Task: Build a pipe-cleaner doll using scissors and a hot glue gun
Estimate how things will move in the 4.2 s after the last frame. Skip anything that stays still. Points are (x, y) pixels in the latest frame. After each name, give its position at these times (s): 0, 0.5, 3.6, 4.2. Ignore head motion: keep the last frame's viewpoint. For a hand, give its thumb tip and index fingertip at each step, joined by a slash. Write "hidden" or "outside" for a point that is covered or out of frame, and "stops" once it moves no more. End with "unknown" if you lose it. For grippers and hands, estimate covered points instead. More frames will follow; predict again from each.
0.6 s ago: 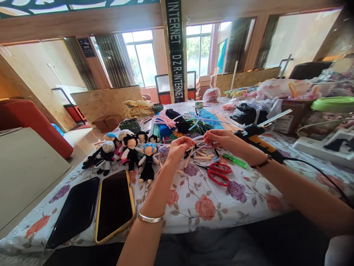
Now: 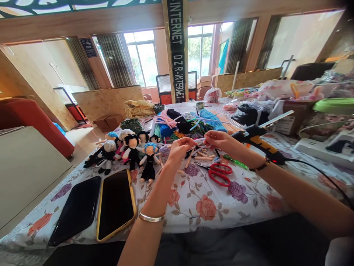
black and orange hot glue gun: (254, 134) (254, 134) (260, 126) (238, 122)
peach pipe-cleaner doll with lavender hair: (165, 151) hidden (186, 133) (188, 133)
left hand: (197, 142)/(195, 144) (184, 132)/(180, 129) (182, 130)/(179, 130) (183, 128)/(184, 128)
right hand: (204, 138)/(205, 141) (207, 134)/(210, 138) (254, 139)/(249, 136) (225, 136)/(225, 136)

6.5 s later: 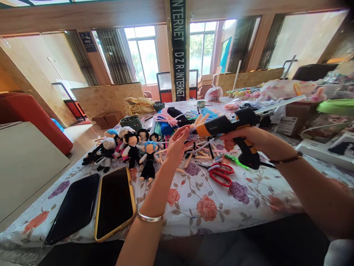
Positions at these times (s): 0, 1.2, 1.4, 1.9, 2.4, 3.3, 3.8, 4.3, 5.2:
black and orange hot glue gun: (231, 126) (235, 122) (235, 122) (236, 122) (237, 122) (242, 119) (253, 119) (262, 128) (237, 123)
left hand: (189, 128)/(189, 126) (187, 127)/(188, 127) (187, 127)/(188, 126) (187, 127)/(188, 126) (187, 128)/(188, 127) (186, 127)/(188, 127) (185, 129)/(186, 128) (182, 131)/(184, 129) (186, 131)/(187, 129)
right hand: (221, 138)/(230, 144) (224, 135)/(233, 141) (225, 135)/(233, 142) (225, 135)/(235, 140) (225, 136)/(228, 138) (229, 131)/(226, 132) (243, 131)/(239, 133) (255, 141)/(253, 137) (227, 136)/(229, 137)

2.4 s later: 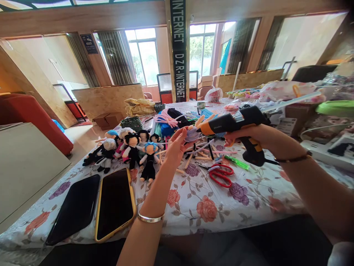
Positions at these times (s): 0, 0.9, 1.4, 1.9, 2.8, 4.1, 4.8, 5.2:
black and orange hot glue gun: (236, 123) (241, 121) (252, 121) (262, 129) (237, 124) stops
right hand: (225, 137)/(228, 139) (228, 132)/(226, 133) (243, 133)/(238, 134) (255, 142)/(252, 138) (227, 137)/(228, 138) (226, 137)/(233, 141) (228, 137)/(235, 140) (227, 136)/(231, 141)

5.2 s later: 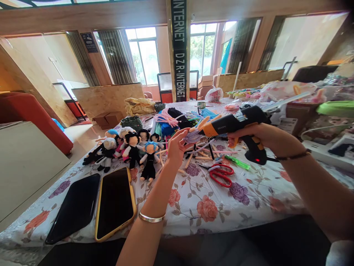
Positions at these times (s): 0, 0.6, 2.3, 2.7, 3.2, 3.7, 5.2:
black and orange hot glue gun: (239, 123) (239, 123) (259, 116) (256, 131) (259, 133) (263, 132) (263, 132)
peach pipe-cleaner doll with lavender hair: (194, 134) (194, 134) (185, 131) (184, 131) (185, 131) (186, 131) (200, 132)
left hand: (187, 132)/(189, 130) (186, 132)/(188, 129) (178, 130)/(179, 129) (177, 130)/(177, 128) (178, 131)/(178, 128) (179, 131)/(178, 128) (204, 141)/(198, 125)
right hand: (228, 136)/(232, 141) (230, 137)/(224, 133) (247, 127)/(245, 128) (248, 143)/(250, 144) (258, 146)/(257, 146) (239, 149)/(241, 152) (210, 136)/(205, 135)

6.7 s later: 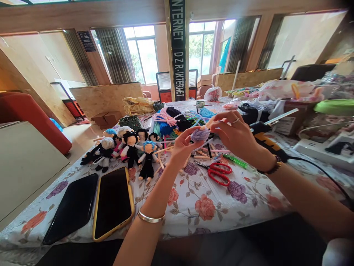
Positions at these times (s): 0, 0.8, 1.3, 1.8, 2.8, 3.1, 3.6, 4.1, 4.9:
peach pipe-cleaner doll with lavender hair: (201, 134) (200, 134) (201, 134) (201, 134) (201, 134) (201, 135) (203, 137) (207, 139) (205, 144)
left hand: (205, 143)/(200, 128) (206, 142)/(200, 128) (205, 142)/(200, 127) (206, 142)/(200, 127) (206, 143)/(201, 128) (207, 143)/(202, 126) (206, 140)/(201, 125) (201, 134)/(201, 125) (200, 133)/(201, 128)
right hand: (214, 127)/(211, 130) (213, 130)/(210, 134) (219, 126)/(215, 132) (216, 128)/(213, 133) (214, 130)/(212, 134) (215, 130)/(211, 135) (212, 130)/(210, 132) (216, 132)/(208, 131) (212, 144)/(204, 135)

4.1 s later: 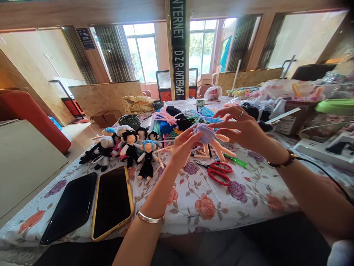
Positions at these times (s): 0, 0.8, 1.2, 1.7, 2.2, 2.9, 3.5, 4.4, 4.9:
peach pipe-cleaner doll with lavender hair: (207, 138) (205, 143) (205, 144) (205, 145) (205, 145) (202, 145) (204, 145) stops
left hand: (202, 132)/(202, 124) (200, 132)/(202, 127) (199, 132)/(201, 127) (199, 132)/(202, 128) (199, 132)/(202, 129) (196, 130)/(203, 128) (204, 134)/(205, 127) (212, 147)/(205, 127) (212, 146)/(206, 131)
right hand: (216, 131)/(208, 130) (213, 143)/(204, 134) (211, 145)/(202, 133) (211, 146)/(203, 134) (208, 145)/(203, 133) (207, 136)/(203, 132) (205, 139)/(203, 134) (207, 135)/(206, 128) (206, 133)/(200, 132)

